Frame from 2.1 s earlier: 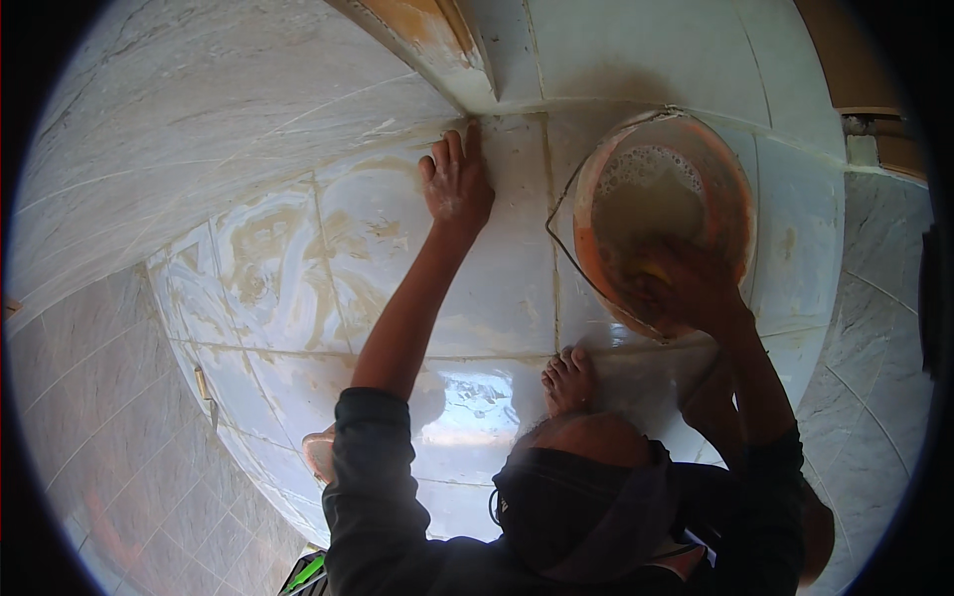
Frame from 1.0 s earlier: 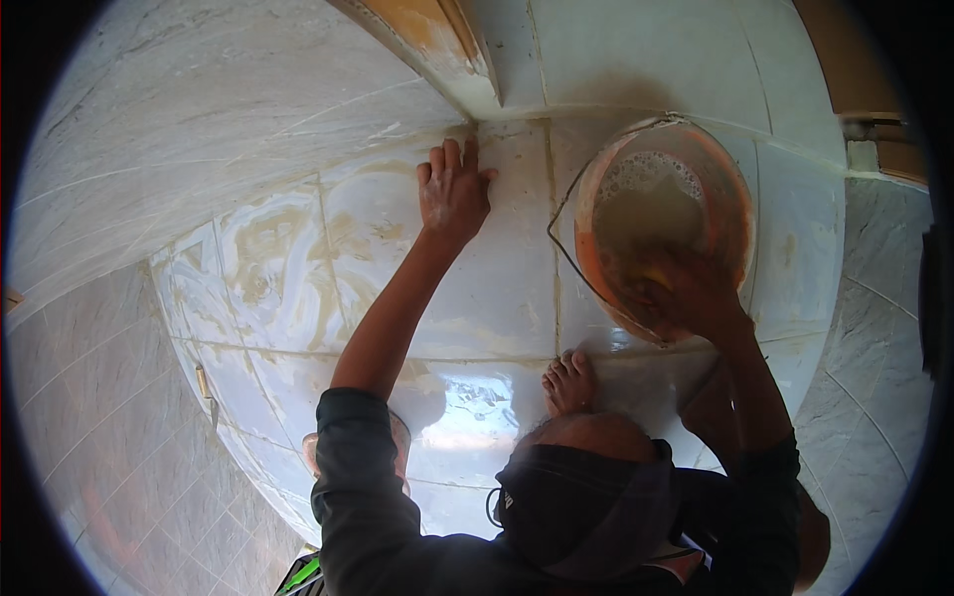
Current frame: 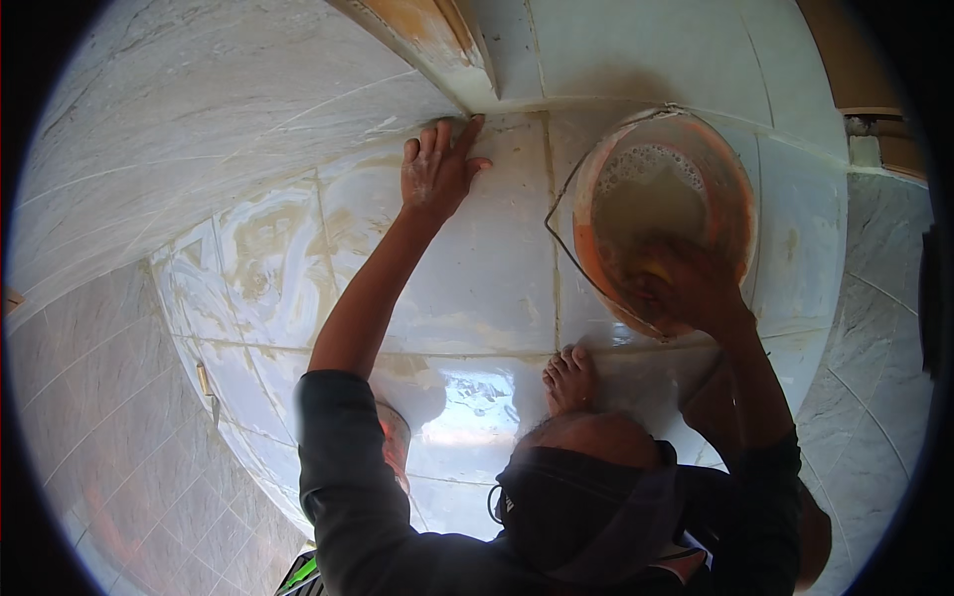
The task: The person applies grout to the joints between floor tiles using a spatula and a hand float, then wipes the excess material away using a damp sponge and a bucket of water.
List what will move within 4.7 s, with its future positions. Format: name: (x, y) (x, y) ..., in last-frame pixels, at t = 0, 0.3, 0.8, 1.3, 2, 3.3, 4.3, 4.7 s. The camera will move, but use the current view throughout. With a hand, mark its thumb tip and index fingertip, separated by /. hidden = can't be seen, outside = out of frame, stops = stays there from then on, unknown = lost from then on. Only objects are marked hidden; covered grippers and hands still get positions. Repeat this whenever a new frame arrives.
left hand: (486, 160)/(477, 117) (480, 187)/(473, 147) (508, 157)/(481, 119) (427, 172)/(407, 139) (444, 168)/(405, 141) (406, 175)/(372, 156) (324, 195)/(295, 188) (290, 205)/(269, 192)
right hand: (647, 284)/(650, 251) (641, 282)/(648, 251) (646, 278)/(650, 248) (648, 280)/(646, 251) (652, 279)/(648, 250) (660, 277)/(658, 247) (652, 268)/(659, 239) (676, 262)/(674, 239)

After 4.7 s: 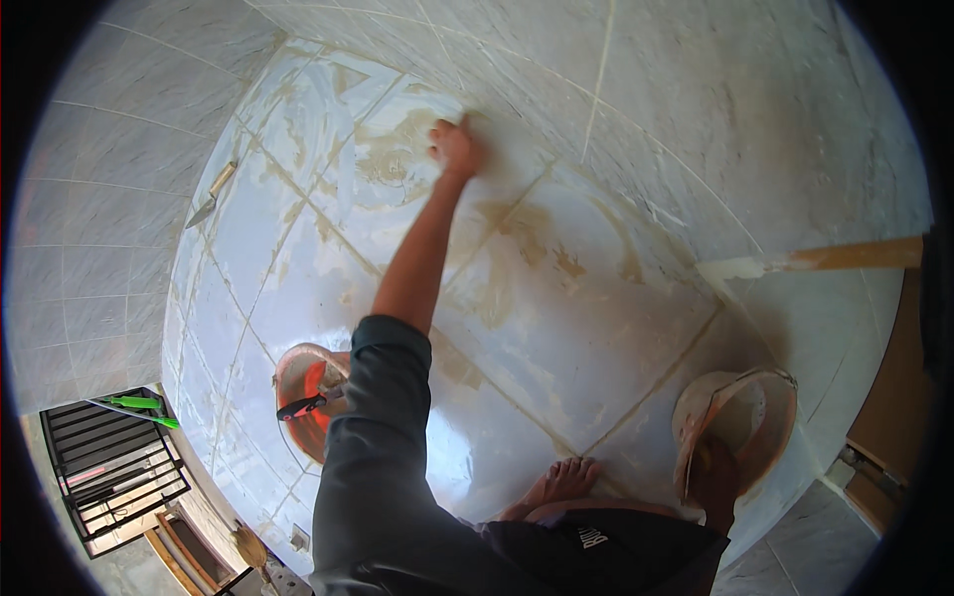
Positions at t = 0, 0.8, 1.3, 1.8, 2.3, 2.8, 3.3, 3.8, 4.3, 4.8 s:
orange bucket of soapy water: (735, 428) (735, 428) (735, 428) (735, 428) (735, 428) (735, 428) (735, 428) (735, 428) (735, 428) (780, 496)
yellow sponge: hidden hidden hidden hidden hidden (809, 479) (755, 374) (776, 395) (751, 363) (789, 441)
left hand: (477, 144)/(470, 114) (460, 139)/(445, 111) (484, 237)/(517, 202) (637, 355)/(676, 330) (727, 545)/(757, 506) (693, 482)/(702, 426) (685, 471)/(716, 431) (681, 487)/(703, 445) (674, 429)/(653, 368) (796, 474)/(799, 425)
right hand: (697, 455)/(707, 440) (705, 450)/(717, 431) (695, 442)/(707, 418) (702, 409)/(706, 398) (740, 507)/(771, 490) (799, 480)/(810, 479) (747, 392)/(760, 381) (772, 407)/(780, 403) (736, 382)/(753, 370) (776, 441)/(793, 435)

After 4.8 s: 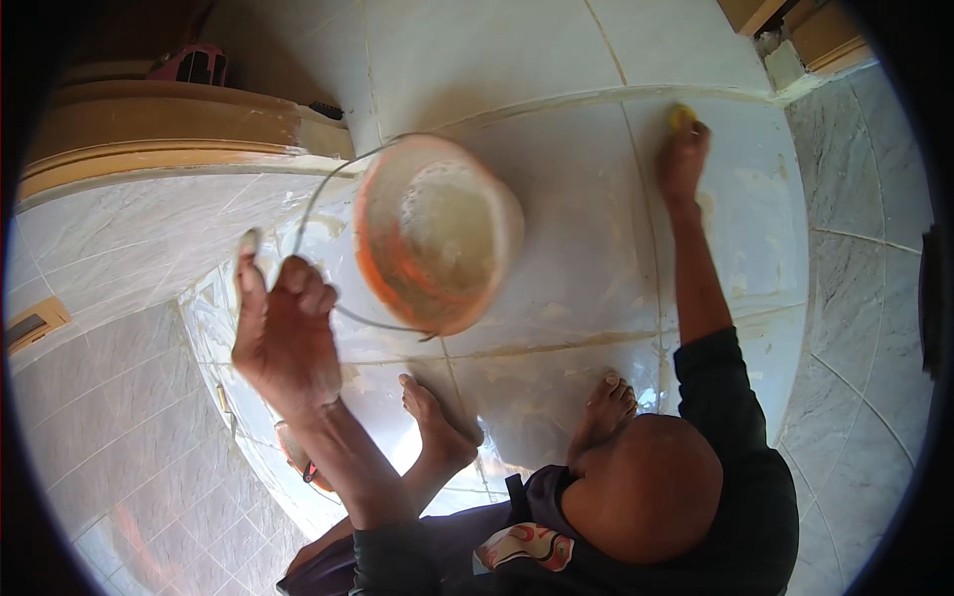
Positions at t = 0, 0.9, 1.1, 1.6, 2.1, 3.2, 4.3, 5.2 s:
orange bucket of soapy water: (438, 234) (305, 348) (311, 352) stops
yellow sponge: (680, 118) (390, 166) (352, 189) (385, 172) (368, 177) (299, 184) (301, 206) (353, 189)
left hand: (234, 286)/(252, 243) (214, 415)/(219, 393) (223, 407)/(217, 400) (251, 425)/(221, 445) (279, 409)/(235, 417) (337, 389)/(284, 391) (440, 359)/(412, 351) (460, 367)/(443, 356)
right hand: (668, 136)/(674, 109) (401, 188)/(391, 168) (371, 202)/(365, 188) (401, 185)/(388, 171) (392, 180)/(384, 166) (330, 199)/(314, 197) (317, 199)/(302, 203) (372, 191)/(351, 187)

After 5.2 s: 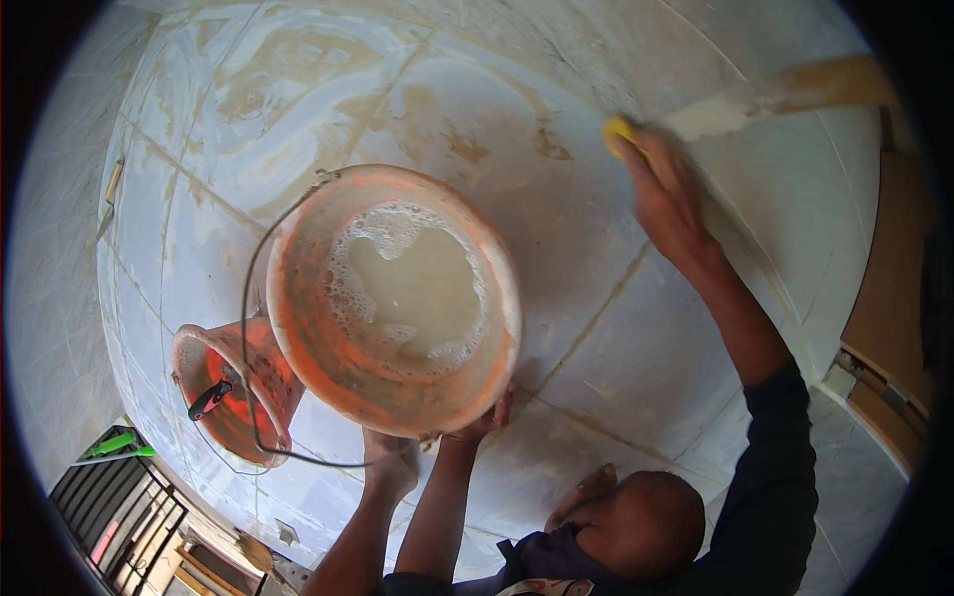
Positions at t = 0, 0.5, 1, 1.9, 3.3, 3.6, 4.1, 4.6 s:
yellow sponge: (617, 136) (576, 108) (665, 178) (534, 366) hidden hidden (322, 267) (583, 244)
left hand: (499, 382)/(500, 366) (504, 365)/(465, 333) (504, 361)/(470, 332) (380, 342)/(345, 296) (390, 267)/(383, 232) (350, 310)/(321, 254) (341, 309)/(301, 262) (357, 313)/(304, 276)
right hand: (633, 166)/(621, 133) (580, 138)/(569, 116) (649, 219)/(649, 194) (552, 390)/(533, 382) (405, 229)/(382, 204) (361, 266)/(379, 230) (346, 304)/(368, 239) (596, 280)/(593, 255)

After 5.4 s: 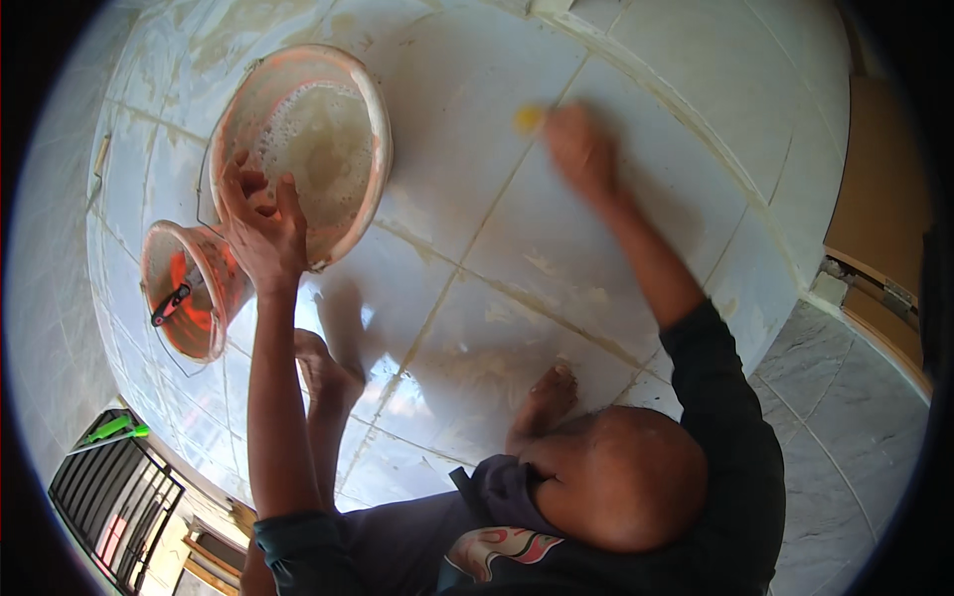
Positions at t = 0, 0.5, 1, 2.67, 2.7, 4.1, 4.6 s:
orange bucket of soapy water: (301, 156) (304, 160) (308, 155) (313, 163) (312, 166) (316, 170) (309, 175)
yellow sponge: (529, 118) (498, 190) (444, 295) (367, 326) (369, 330) (516, 166) (470, 235)
left hand: (291, 175)/(252, 148) (291, 171)/(250, 150) (292, 175)/(250, 151) (305, 155)/(258, 138) stops
right hand: (555, 131)/(556, 130) (531, 198)/(525, 186) (471, 285)/(454, 269) (401, 286)/(399, 283) (398, 306)/(395, 303) (531, 184)/(531, 183) (498, 239)/(497, 237)

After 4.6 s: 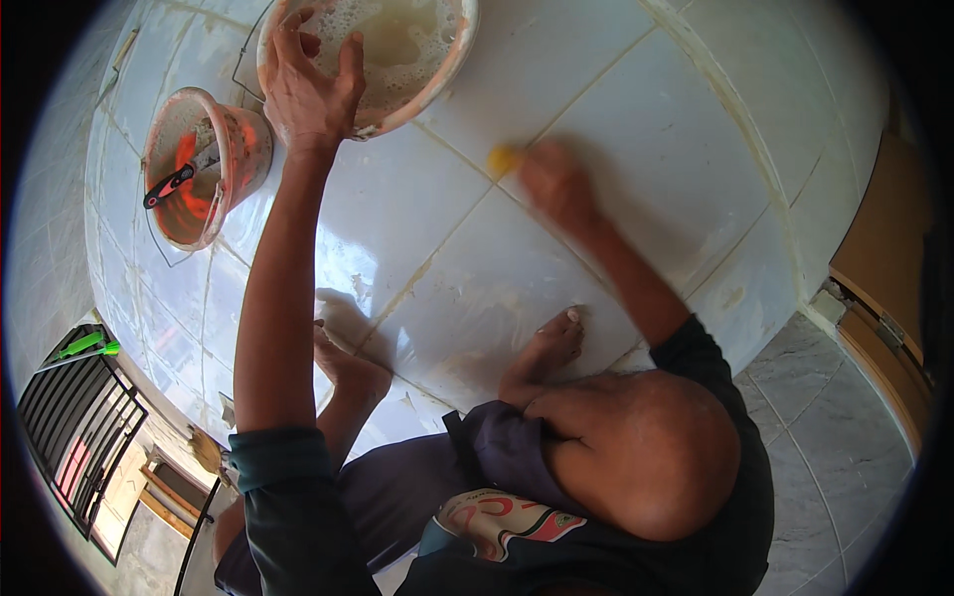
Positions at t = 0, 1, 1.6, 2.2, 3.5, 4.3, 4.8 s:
orange bucket of soapy water: (373, 45) (364, 32) (339, 34) (360, 27) (346, 33) (354, 31) (347, 30)
yellow sponge: (504, 161) (743, 196) (730, 146) (714, 236) (758, 207) (757, 298) (760, 317)
left hand: (367, 34)/(318, 12) (351, 40)/(298, 20) (332, 45)/(284, 28) (343, 36)/(298, 16) stops
right hand: (531, 171)/(531, 168) (737, 200)/(745, 191) (730, 171)/(733, 163) (715, 258)/(721, 244) (752, 227)/(754, 222) (731, 308)/(737, 302) (740, 314)/(742, 310)

